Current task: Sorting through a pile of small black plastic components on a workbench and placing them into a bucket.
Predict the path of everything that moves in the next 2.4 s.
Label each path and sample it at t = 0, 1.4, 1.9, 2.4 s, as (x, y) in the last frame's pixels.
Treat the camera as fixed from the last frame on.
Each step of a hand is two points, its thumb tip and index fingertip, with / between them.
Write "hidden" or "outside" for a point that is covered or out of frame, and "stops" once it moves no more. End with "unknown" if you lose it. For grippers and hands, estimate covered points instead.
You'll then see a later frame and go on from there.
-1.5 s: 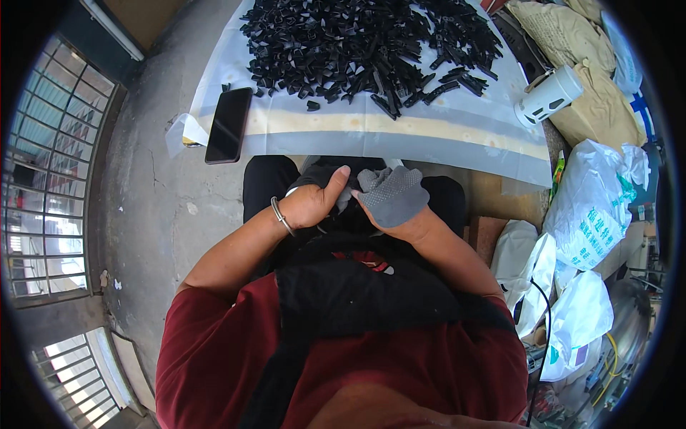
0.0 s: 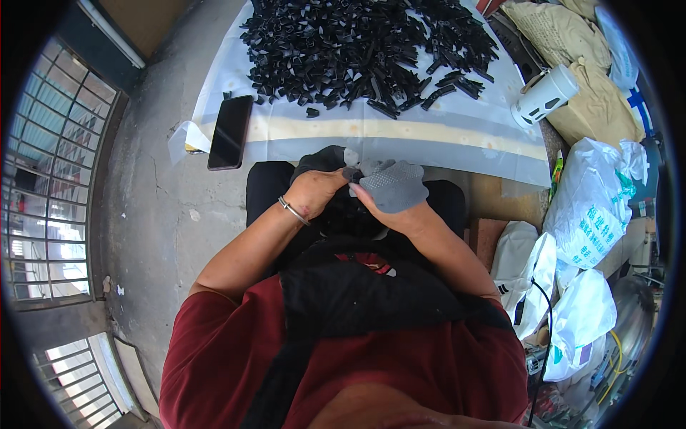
long black plastic piece: (382, 108) hidden (374, 129) hidden
left hand: (341, 177)/(355, 168) (320, 115)/(316, 105) (318, 119)/(320, 110) (349, 171)/(353, 159)
right hand: (356, 184)/(364, 171) (381, 113)/(390, 111) (375, 138)/(379, 126) (361, 171)/(361, 155)

